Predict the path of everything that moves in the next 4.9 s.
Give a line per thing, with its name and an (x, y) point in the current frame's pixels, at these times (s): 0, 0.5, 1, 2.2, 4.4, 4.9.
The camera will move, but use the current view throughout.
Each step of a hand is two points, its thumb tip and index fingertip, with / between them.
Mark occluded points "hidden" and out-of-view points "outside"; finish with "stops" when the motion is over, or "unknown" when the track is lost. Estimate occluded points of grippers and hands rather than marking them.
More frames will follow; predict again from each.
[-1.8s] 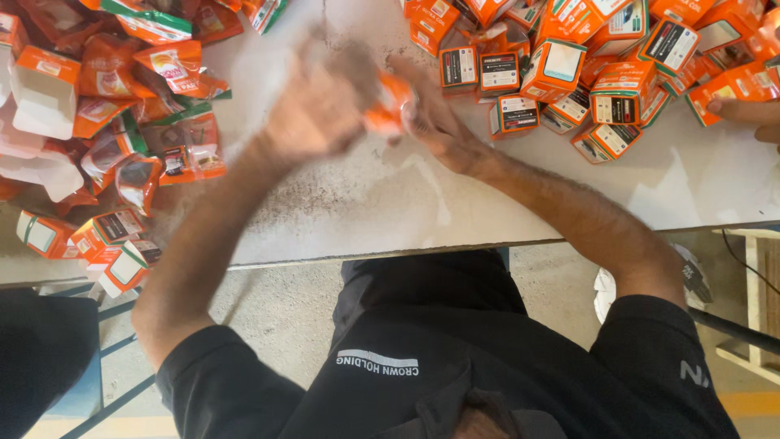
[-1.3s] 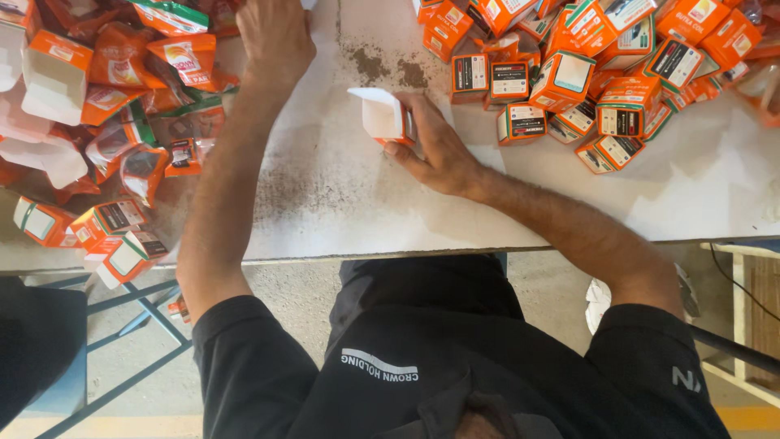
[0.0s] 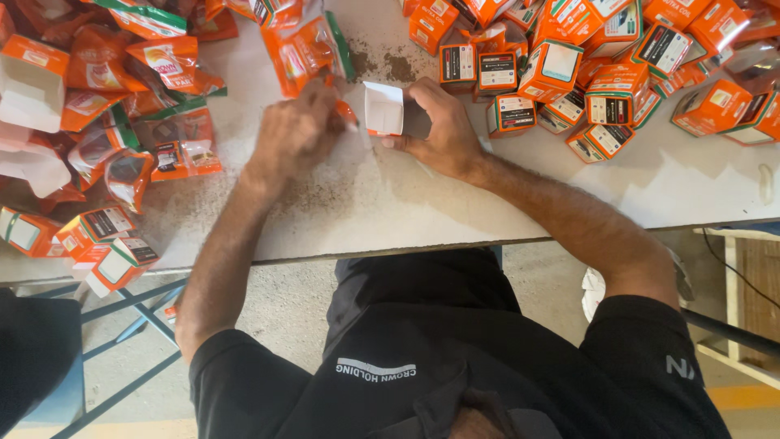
small orange carton: (385, 111) (407, 120) (393, 102) (379, 105) hidden hidden
orange and green pouch: (340, 110) (383, 114) (395, 114) (378, 110) hidden hidden
left hand: (346, 123)/(332, 103) (382, 142)/(394, 117) (384, 113)/(392, 102) (361, 94)/(365, 96) unknown
right hand: (380, 147)/(404, 102) (389, 140)/(400, 103) (387, 140)/(396, 93) (383, 136)/(385, 103) (481, 38)/outside (383, 151)/(379, 103)

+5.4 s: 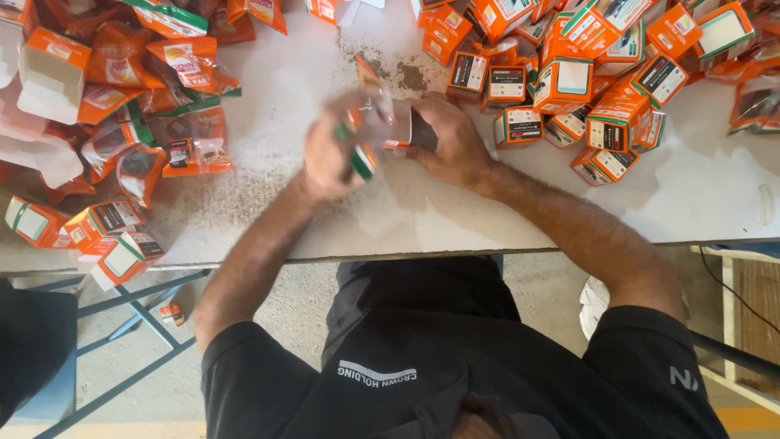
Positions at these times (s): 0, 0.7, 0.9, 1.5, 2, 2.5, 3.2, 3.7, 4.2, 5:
orange and green pouch: (368, 122) (397, 116) (393, 114) (391, 120) hidden hidden hidden hidden hidden hidden
small orange carton: (400, 124) (397, 110) (396, 110) (393, 116) (400, 119) (400, 119) (445, 84) (478, 69) stops
small orange carton: hidden hidden hidden hidden hidden hidden hidden (411, 55) (406, 112) (408, 100)
orange and green pouch: (260, 11) (260, 11) (260, 11) (260, 11) (260, 11) (260, 11) (260, 11) (260, 11) (316, 52) (409, 120)
left hand: (382, 128)/(375, 107) (400, 117)/(400, 98) (392, 107)/(379, 78) (374, 113)/(388, 102) (388, 127)/(399, 104) (401, 138)/(392, 126) (336, 69)/(331, 47) (390, 82)/(378, 44) unknown
right hand: (399, 153)/(406, 105) (396, 148)/(402, 95) (395, 147)/(407, 95) (400, 145)/(396, 108) (398, 141)/(412, 108) (395, 142)/(418, 104) (437, 110)/(459, 57) (413, 121)/(442, 56) (402, 141)/(413, 89) (406, 141)/(410, 105)

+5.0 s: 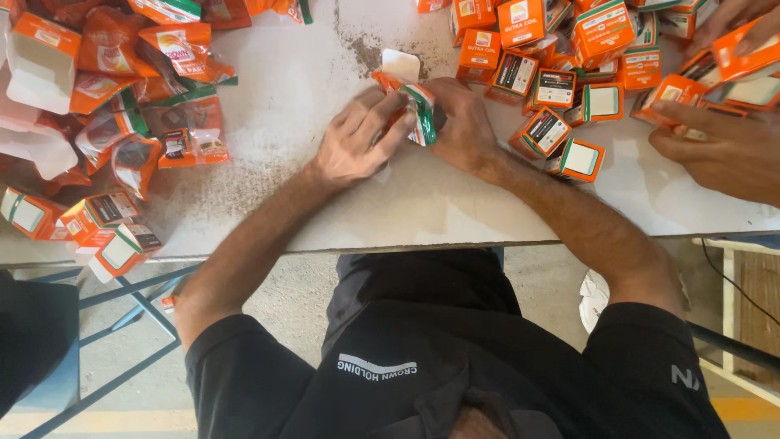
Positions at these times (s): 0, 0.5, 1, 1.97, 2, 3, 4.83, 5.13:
small orange carton: (408, 88) (408, 92) (400, 95) (394, 96) (393, 96) (401, 105) (514, 33) (514, 33)
orange and green pouch: (409, 107) (401, 99) (398, 103) (392, 103) (391, 103) hidden hidden hidden
orange and green pouch: (283, 7) (283, 7) (283, 7) (283, 7) (283, 7) (283, 7) (283, 7) (307, 5)
left hand: (396, 127)/(405, 112) (400, 104)/(388, 75) (404, 99)/(396, 65) (391, 103)/(367, 67) (392, 99)/(374, 72) (391, 110)/(406, 79) (359, 63)/(352, 51) (302, 29)/(302, 4)

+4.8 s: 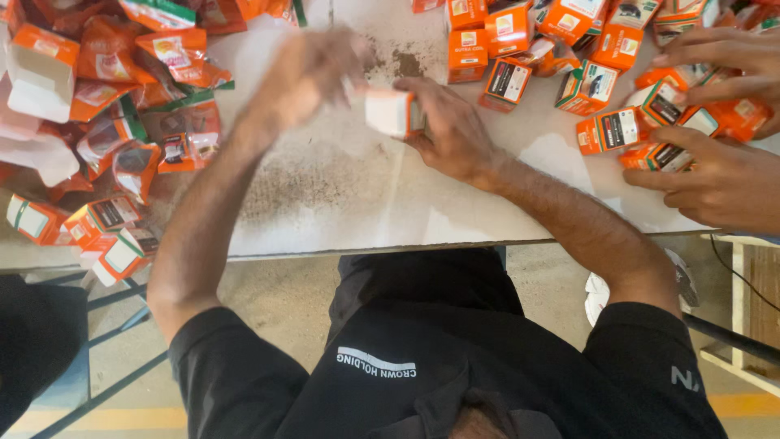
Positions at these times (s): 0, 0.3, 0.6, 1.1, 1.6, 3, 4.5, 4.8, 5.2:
orange and green pouch: (274, 10) (302, 7) (318, 52) (391, 106) (388, 107) hidden hidden hidden hidden
small orange carton: hidden hidden hidden hidden hidden hidden (291, 93) (376, 127) (395, 121)
orange and green pouch: (184, 134) (184, 134) (184, 134) (184, 134) (184, 134) (184, 134) (184, 134) (235, 125) (296, 114)
left hand: (353, 64)/(346, 52) (298, 31)/(298, 6) (322, 76)/(313, 46) (403, 133)/(395, 99) (390, 104)/(370, 67) (394, 128)/(385, 110) (247, 125)/(254, 116) (247, 112)/(199, 91) (303, 117)/(302, 99)
right hand: (402, 134)/(399, 83) (406, 136)/(403, 90) (398, 138)/(407, 88) (400, 137)/(403, 88) (397, 139)/(402, 80) (397, 133)/(411, 98) (378, 159)/(385, 93) (380, 156)/(383, 105) (389, 151)/(397, 109)

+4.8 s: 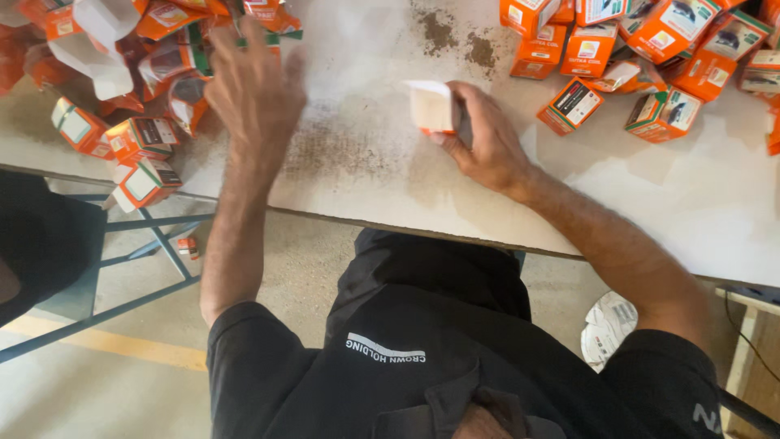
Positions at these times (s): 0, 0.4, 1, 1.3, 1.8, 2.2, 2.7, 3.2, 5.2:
small orange carton: (433, 109) (454, 106) (460, 104) (451, 103) (437, 103) (443, 100) (445, 108) (447, 103) hidden
orange and green pouch: (291, 78) (366, 77) (448, 115) (455, 111) (441, 109) (444, 106) hidden hidden hidden
left hand: (308, 68)/(268, 37) (363, 84)/(369, 65) (437, 131)/(460, 97) (450, 101)/(448, 76) (442, 95)/(444, 88) (436, 85)/(443, 87) (444, 127)/(451, 95) (439, 130)/(437, 121) (495, 110)/(527, 54)
right hand: (430, 139)/(445, 88) (440, 135)/(458, 94) (450, 135)/(460, 89) (440, 141)/(456, 89) (441, 135)/(460, 93) (443, 129)/(452, 99) (449, 125)/(473, 88) (442, 126)/(466, 83) (494, 98)/(487, 52)

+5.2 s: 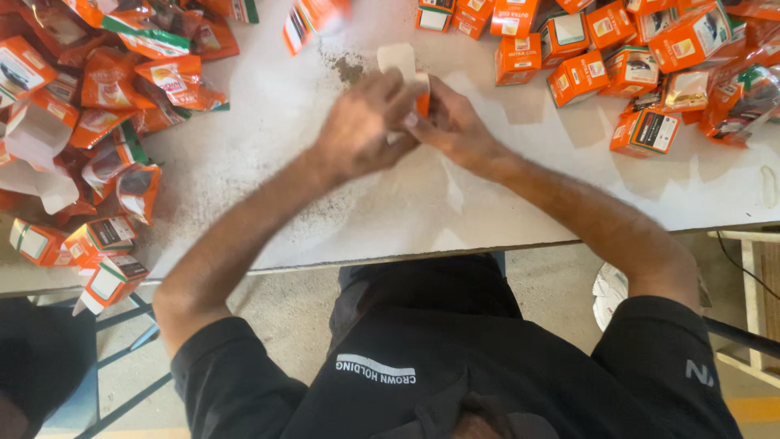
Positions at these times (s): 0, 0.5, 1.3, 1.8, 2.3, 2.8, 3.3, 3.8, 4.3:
small orange carton: (408, 88) (429, 112) (417, 123) (415, 129) (435, 137) (413, 121) (405, 127) stops
orange and green pouch: hidden hidden (370, 58) (381, 68) (415, 148) (408, 130) (405, 129) (404, 130) hidden
small orange carton: (312, 21) (303, 83) (296, 139) (300, 147) (300, 147) (300, 147) (300, 147) (281, 135) (282, 136)
right hand: (418, 117)/(404, 77) (424, 141)/(447, 90) (416, 149)/(424, 98) (415, 154)/(418, 108) (417, 160)/(420, 115) (418, 159)/(420, 115) (410, 158)/(429, 105) (412, 154)/(409, 124) (415, 150)/(432, 118)

